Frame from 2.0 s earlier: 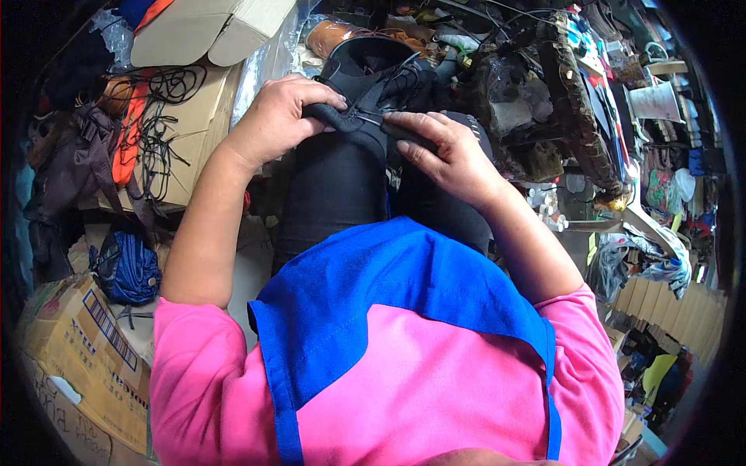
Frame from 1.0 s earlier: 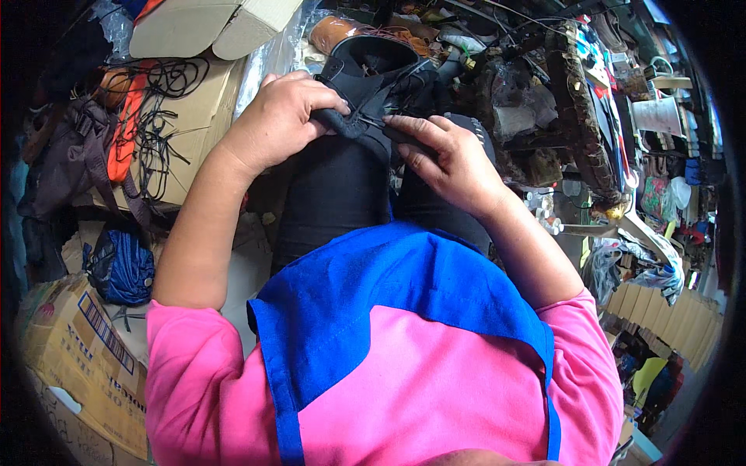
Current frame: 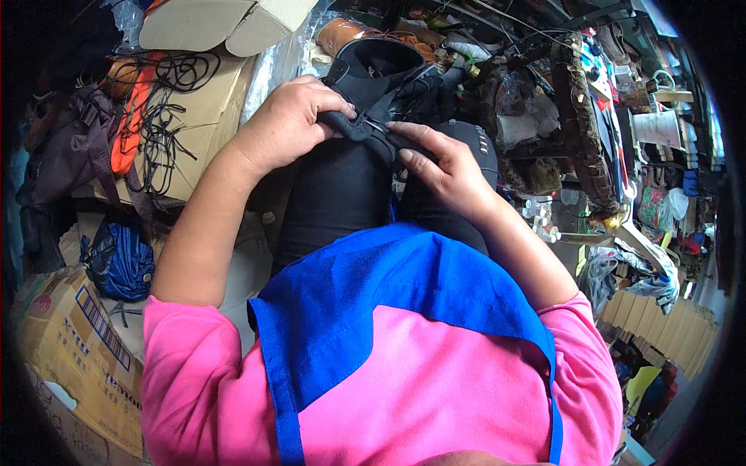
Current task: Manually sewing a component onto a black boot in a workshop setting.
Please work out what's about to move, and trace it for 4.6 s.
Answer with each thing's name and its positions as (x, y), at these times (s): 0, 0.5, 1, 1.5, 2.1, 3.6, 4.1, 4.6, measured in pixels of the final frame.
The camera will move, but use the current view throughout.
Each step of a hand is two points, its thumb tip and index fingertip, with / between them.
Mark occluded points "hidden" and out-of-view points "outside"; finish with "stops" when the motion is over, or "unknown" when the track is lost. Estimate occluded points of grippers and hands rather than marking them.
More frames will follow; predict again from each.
dark-handled awl: (402, 142) (385, 140) (379, 128) (415, 136) (396, 133) (391, 130) (382, 139) (386, 139)
left hand: (331, 130)/(350, 112) (321, 134)/(345, 119) (329, 139)/(341, 125) (318, 137)/(340, 116) (319, 131)/(344, 118) (314, 132)/(348, 117) (324, 132)/(343, 116) (323, 133)/(342, 116)
right hand: (403, 155)/(393, 127) (404, 160)/(389, 132) (394, 139)/(380, 127) (425, 150)/(407, 129) (401, 146)/(386, 125) (402, 136)/(386, 124) (389, 155)/(376, 125) (377, 156)/(369, 124)

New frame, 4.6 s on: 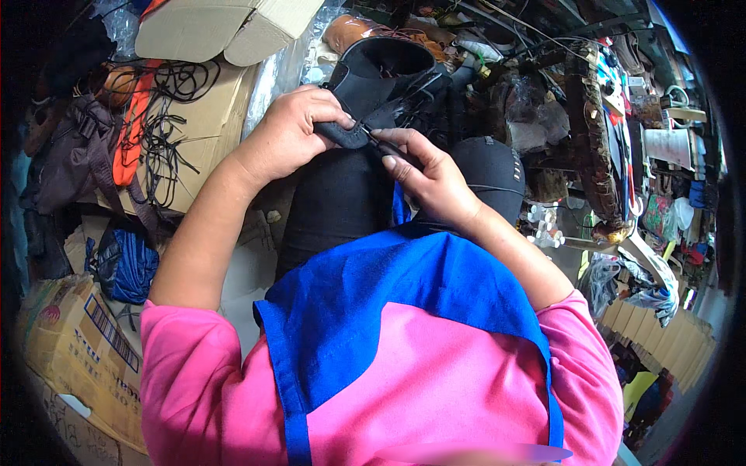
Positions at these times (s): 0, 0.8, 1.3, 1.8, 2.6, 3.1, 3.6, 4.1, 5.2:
dark-handled awl: (393, 151) (378, 140) (385, 140) (378, 136) (404, 152) (398, 146) (394, 147) (389, 150) (410, 160)
left hand: (328, 143)/(348, 126) (326, 148)/(346, 141) (321, 148)/(341, 126) (339, 144)/(340, 143) (333, 152)/(348, 135) (327, 152)/(346, 136) (328, 153)/(346, 136) (329, 154)/(346, 138) (341, 157)/(350, 145)
right hand: (383, 169)/(376, 135) (395, 153)/(378, 140) (395, 155)/(380, 132) (391, 142)/(376, 136) (411, 154)/(393, 152) (399, 157)/(389, 137) (397, 158)/(387, 138) (397, 163)/(383, 143) (423, 172)/(407, 147)

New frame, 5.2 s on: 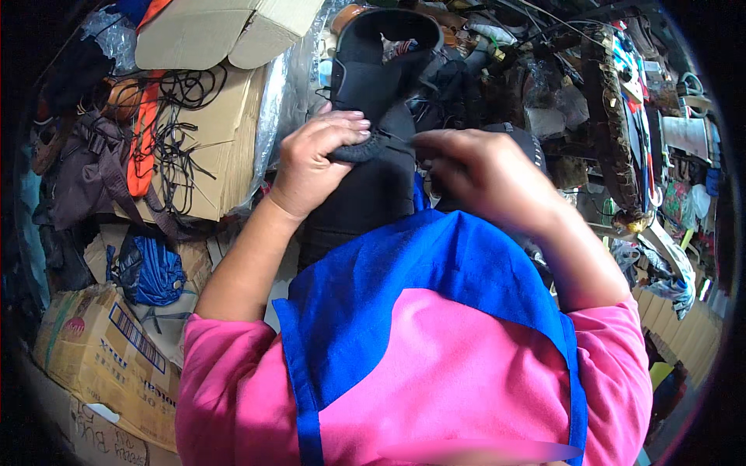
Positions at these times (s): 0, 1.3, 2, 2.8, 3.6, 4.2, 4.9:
black boot: (377, 85) (375, 81) (382, 81) (383, 82) (385, 70) (361, 72) (422, 78)
dark-handled awl: (429, 155) (404, 152) (408, 140) (425, 138) (396, 125) (618, 116) (623, 103)
left hand: (358, 153)/(366, 141) (352, 148)/(358, 134) (352, 149)/(357, 139) (354, 142)/(365, 128) (346, 144)/(365, 135) (329, 146)/(350, 128) (368, 163)/(388, 152)
right hand: (443, 166)/(425, 141) (404, 165)/(392, 140) (411, 153)/(390, 138) (428, 150)/(411, 127) (402, 137)/(386, 127) (612, 144)/(618, 115) (618, 109)/(627, 96)

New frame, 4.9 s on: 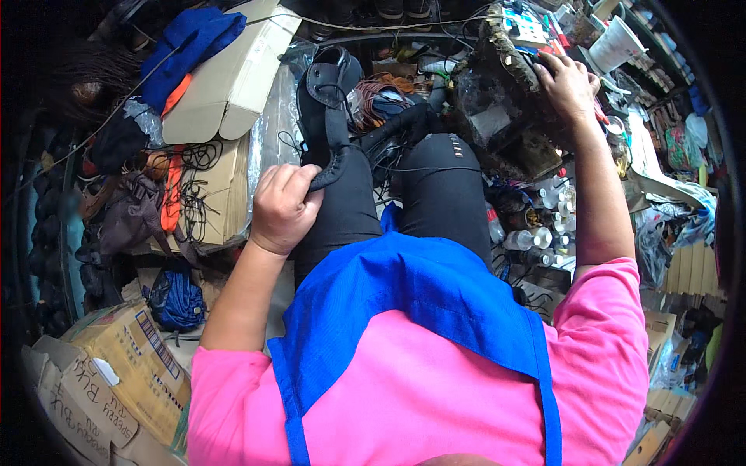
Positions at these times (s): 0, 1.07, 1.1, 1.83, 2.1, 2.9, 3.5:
black boot: (328, 116) (405, 152) (404, 152) (416, 161) (415, 164) (413, 163) (421, 160)
sewing needle with black thread: hidden (612, 200) (616, 201) (457, 179) (446, 176) (439, 171) (443, 178)
left hand: (312, 186)/(316, 171) (409, 215)/(410, 195) (410, 208)/(409, 188) (424, 167)/(424, 153) (422, 166)/(425, 157) (419, 168)/(428, 161) (422, 181)/(438, 163)
right hand: (538, 69)/(543, 53) (618, 205)/(617, 208) (624, 209)/(622, 212) (481, 187)/(475, 175) (460, 185)/(453, 176) (456, 175)/(444, 167) (455, 183)/(447, 176)

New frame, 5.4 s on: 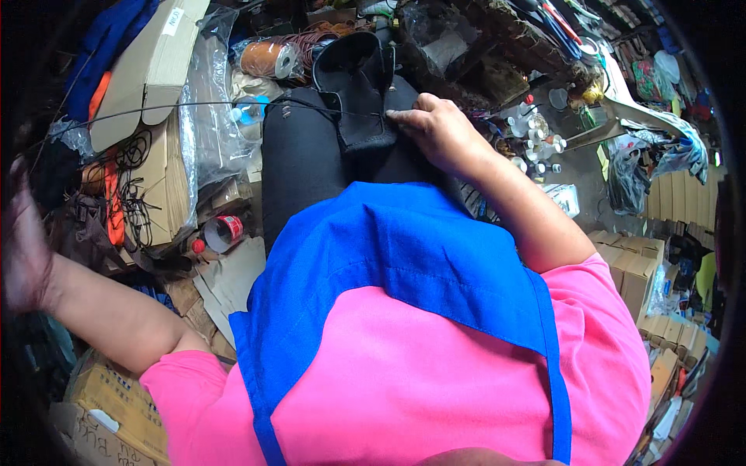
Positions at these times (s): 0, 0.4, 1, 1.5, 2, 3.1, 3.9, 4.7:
sewing needle with black thread: hidden hidden (370, 118) (371, 119) (377, 116) (391, 115) (402, 105) (384, 102)
right hand: (409, 128)/(392, 116) (409, 134)/(386, 118) (415, 114)/(394, 110) (416, 113)/(393, 111) (413, 116)/(390, 112) (399, 120)/(387, 105) (410, 109)/(411, 102) (405, 112)/(395, 106)

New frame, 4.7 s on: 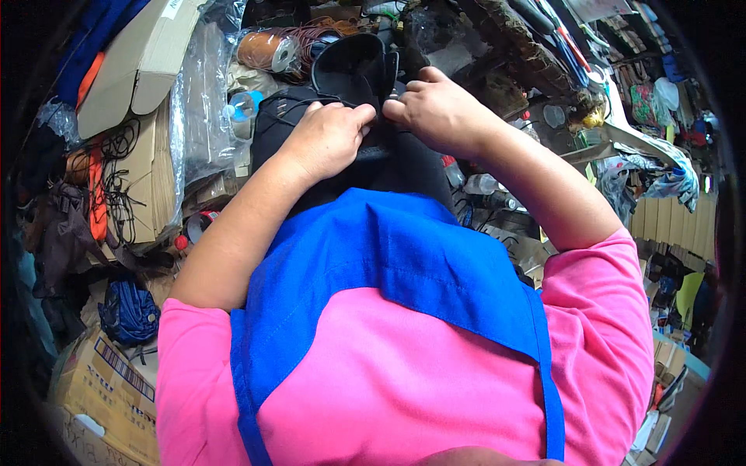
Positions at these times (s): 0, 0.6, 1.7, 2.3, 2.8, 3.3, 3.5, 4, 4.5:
sewing needle with black thread: (386, 110) (443, 52) (401, 108) (393, 119) (391, 120) (396, 118) (395, 119) (387, 121) (369, 111)
left hand: (362, 129)/(365, 121) (300, 106)/(298, 110) (375, 110)/(376, 84) (374, 123)/(381, 112) (371, 124)/(384, 114) (375, 122)/(376, 113) (377, 121)/(375, 115) (375, 124)/(381, 117) (360, 114)/(373, 99)
right hand: (407, 122)/(397, 114) (469, 38)/(450, 41) (416, 108)/(407, 102) (410, 128)/(399, 120) (412, 129)/(399, 123) (414, 121)/(408, 113) (412, 122)/(405, 114) (410, 128)/(398, 123) (394, 127)/(386, 123)

